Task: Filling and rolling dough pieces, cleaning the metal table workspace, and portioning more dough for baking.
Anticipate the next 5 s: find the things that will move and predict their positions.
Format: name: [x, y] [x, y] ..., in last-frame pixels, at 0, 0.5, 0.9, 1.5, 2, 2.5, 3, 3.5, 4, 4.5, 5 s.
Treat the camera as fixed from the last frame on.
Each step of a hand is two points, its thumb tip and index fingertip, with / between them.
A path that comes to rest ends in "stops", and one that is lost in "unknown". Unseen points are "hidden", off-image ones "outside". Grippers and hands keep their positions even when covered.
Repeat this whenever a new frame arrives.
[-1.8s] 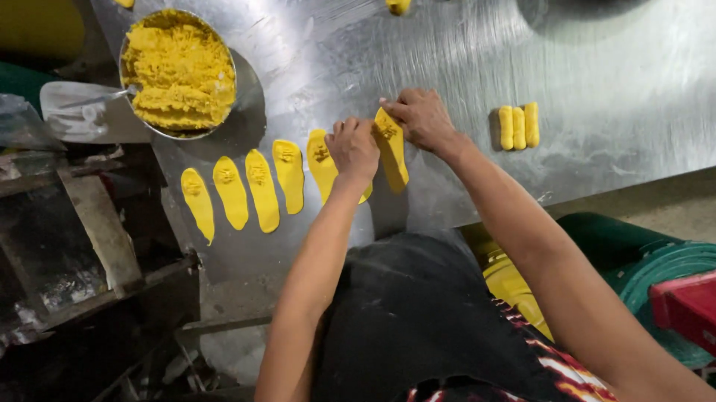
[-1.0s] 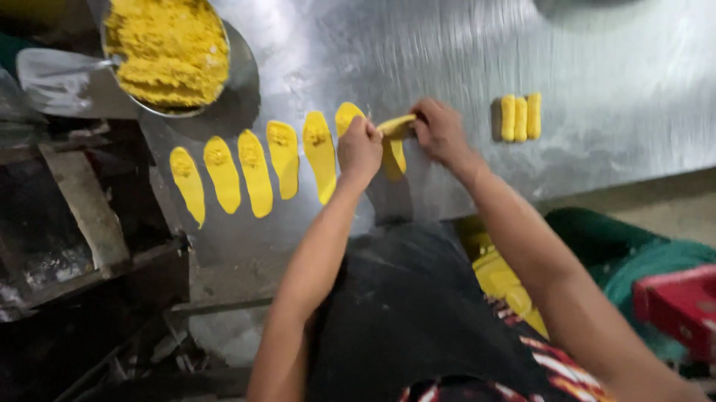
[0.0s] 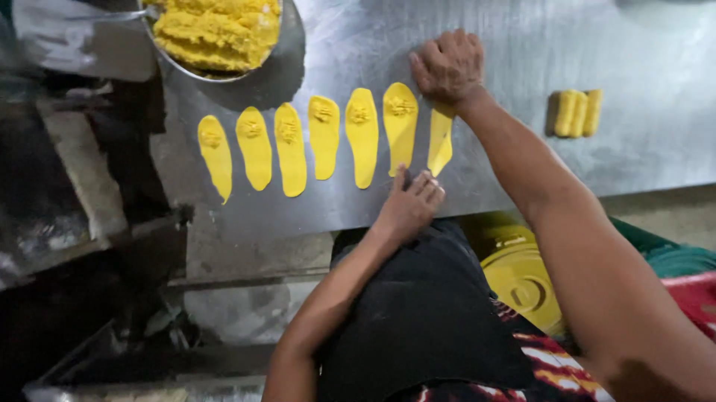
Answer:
yellow filled dough piece: [441, 134] [440, 151] [437, 159] [421, 159] [465, 146] [512, 131] [552, 124] stops
yellow filled dough piece: [399, 125] [399, 125] [399, 125] [399, 125] [399, 125] [399, 125] [399, 125] [399, 125] [405, 161] stops
left hand: [430, 208]/[437, 189] [390, 210]/[396, 194] [347, 239]/[348, 226] [318, 258]/[319, 246] [304, 265]/[305, 255] [339, 220]/[338, 207] [187, 128]/[206, 129] [200, 117]/[229, 99] [383, 145]/[390, 139] [398, 147]/[391, 146] [411, 198]/[413, 183]
right hand: [412, 63]/[428, 61] [416, 77]/[429, 86] [408, 99]/[420, 110] [401, 164]/[425, 133] [415, 124]/[455, 89] [511, 147]/[522, 143] [486, 133]/[494, 119] [432, 131]/[430, 112] [420, 147]/[416, 142] [432, 144]/[433, 138] [414, 124]/[416, 117]

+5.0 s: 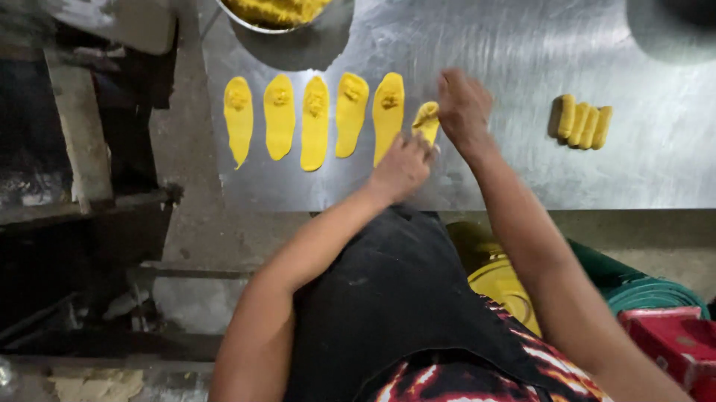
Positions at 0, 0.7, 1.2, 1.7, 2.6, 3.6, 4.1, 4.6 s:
yellow filled dough piece: [425, 123] [430, 135] [421, 142] [413, 156] [496, 123] [596, 124] stops
yellow filled dough piece: [388, 114] [388, 114] [388, 114] [388, 114] [388, 114] [423, 145] [426, 138] [421, 147]
left hand: [422, 163]/[426, 149] [358, 195]/[370, 179] [293, 204]/[296, 190] [280, 210]/[284, 198] [272, 173]/[274, 163] [405, 142]/[408, 138] [421, 124]/[417, 118] [409, 192]/[420, 173]
right hand: [438, 89]/[441, 82] [408, 65]/[414, 69] [403, 83]/[410, 93] [383, 154]/[410, 128] [480, 139]/[482, 136] [450, 152]/[445, 142] [438, 131]/[441, 124] [401, 100]/[403, 90]

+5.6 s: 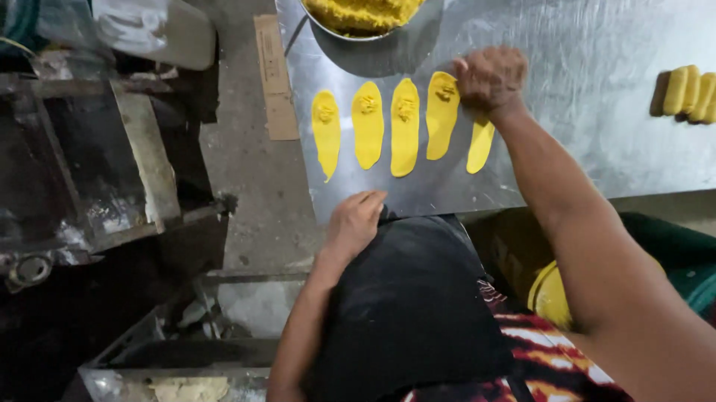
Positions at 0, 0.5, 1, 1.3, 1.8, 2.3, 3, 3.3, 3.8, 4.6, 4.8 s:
yellow filled dough piece: [481, 142] [473, 154] [474, 141] [475, 134] [668, 87] [667, 79] stops
yellow filled dough piece: [441, 114] [441, 114] [441, 114] [441, 114] [441, 114] [444, 131] [459, 117] [456, 107] [446, 136] [409, 112] [411, 128]
left hand: [381, 205]/[385, 191] [365, 208]/[368, 195] [374, 198]/[378, 187] [414, 190]/[417, 177] [435, 180]/[434, 168] [443, 92]/[451, 86] [458, 112]/[446, 111] [464, 111]/[459, 110] [446, 175]/[453, 158] [321, 177]/[326, 165] [291, 180]/[291, 167]
right hand: [456, 64]/[470, 76] [447, 91]/[470, 64] [500, 74]/[555, 35] [492, 134]/[523, 98] [702, 79]/[715, 75] [476, 103]/[472, 97] [489, 107]/[492, 102] [474, 130]/[472, 116] [429, 84]/[435, 77] [382, 38]/[394, 51] [381, 47]/[397, 61]

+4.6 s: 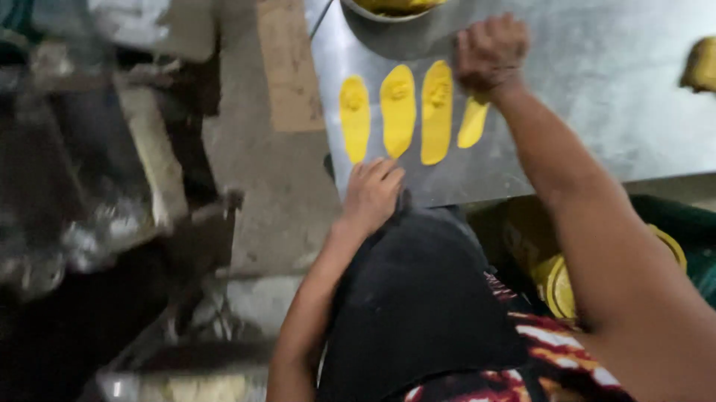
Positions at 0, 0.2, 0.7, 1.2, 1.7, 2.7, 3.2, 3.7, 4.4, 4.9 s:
yellow filled dough piece: [473, 119] [476, 136] [493, 135] [503, 133] [512, 131] outside stops
yellow filled dough piece: [436, 112] [436, 112] [436, 112] [436, 112] [436, 112] [504, 122] [501, 125] [506, 118] [502, 126] [525, 129]
left hand: [397, 191]/[402, 179] [371, 197]/[370, 183] [370, 190]/[370, 181] [388, 195]/[390, 187] [391, 187]/[391, 176] [522, 126]/[533, 121] [515, 114]/[513, 106] [526, 100]/[518, 100] [512, 196]/[523, 173] [462, 192]/[470, 173]
right hand: [460, 48]/[469, 61] [454, 57]/[468, 70] [471, 72]/[487, 43] [512, 55]/[551, 40] [548, 146]/[548, 144] [572, 120]/[570, 108] [555, 109]/[561, 95] [544, 110]/[546, 101] [487, 65]/[499, 58] [526, 40]/[529, 54]

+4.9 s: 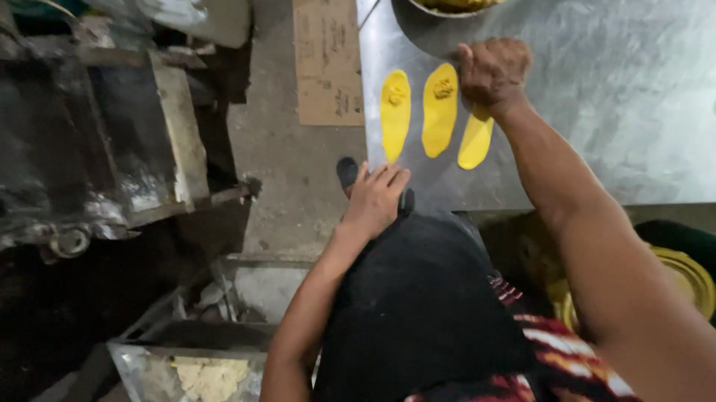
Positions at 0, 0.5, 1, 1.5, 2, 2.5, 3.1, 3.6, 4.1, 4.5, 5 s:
yellow filled dough piece: [475, 136] [481, 140] [521, 142] [532, 163] [503, 188] [616, 100] [656, 100] stops
yellow filled dough piece: [440, 109] [440, 109] [440, 109] [440, 109] [440, 109] [440, 109] [547, 135] [545, 136] [544, 127] [542, 128] [527, 126]
left hand: [395, 187]/[405, 170] [389, 194]/[395, 181] [417, 193]/[421, 181] [432, 208]/[437, 199] [425, 179]/[428, 168] [468, 160]/[470, 148] [533, 120]/[539, 117] [520, 121]/[523, 112] [531, 148]/[540, 127] [522, 194]/[538, 175] [471, 179]/[481, 164]
right hand: [466, 48]/[470, 62] [481, 63]/[484, 73] [512, 77]/[530, 88] [529, 155]/[581, 125] [514, 191]/[530, 175] [627, 106]/[651, 100] [570, 128]/[572, 118] [572, 127]/[578, 116] [580, 120]/[575, 109] [508, 70]/[530, 63] [512, 57]/[523, 67]

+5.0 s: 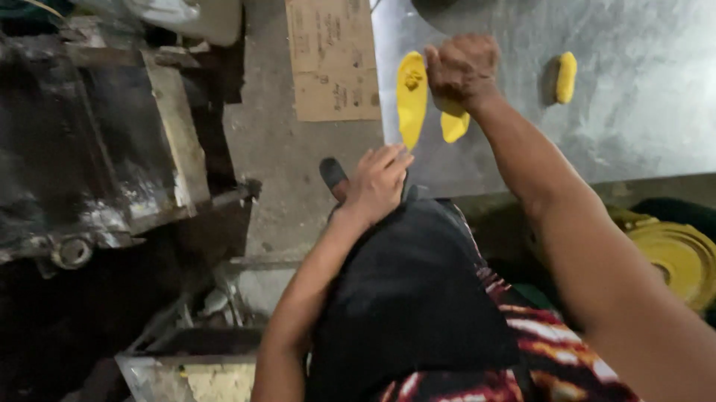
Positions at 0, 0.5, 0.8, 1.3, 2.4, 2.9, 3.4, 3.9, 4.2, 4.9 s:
yellow filled dough piece: [453, 121] [443, 123] hidden hidden [589, 79] stops
yellow filled dough piece: [412, 98] [412, 98] [412, 98] [412, 98] [454, 122] [473, 115] [464, 105] [466, 92] [461, 107] [477, 92]
left hand: [405, 175]/[412, 161] [370, 183]/[374, 170] [368, 185]/[373, 174] [371, 184]/[375, 172] [446, 86]/[452, 81] [461, 105]/[460, 97] [468, 125]/[472, 108] [464, 109]/[472, 99] [457, 131]/[449, 122] [485, 153]/[481, 132]
right hand: [429, 57]/[442, 65] [423, 59]/[435, 71] [422, 87]/[448, 55] [456, 54]/[509, 11] [481, 88]/[482, 80] [506, 100]/[504, 92] [488, 130]/[481, 113] [479, 109]/[481, 101] [487, 84]/[484, 72] [458, 40]/[480, 36]

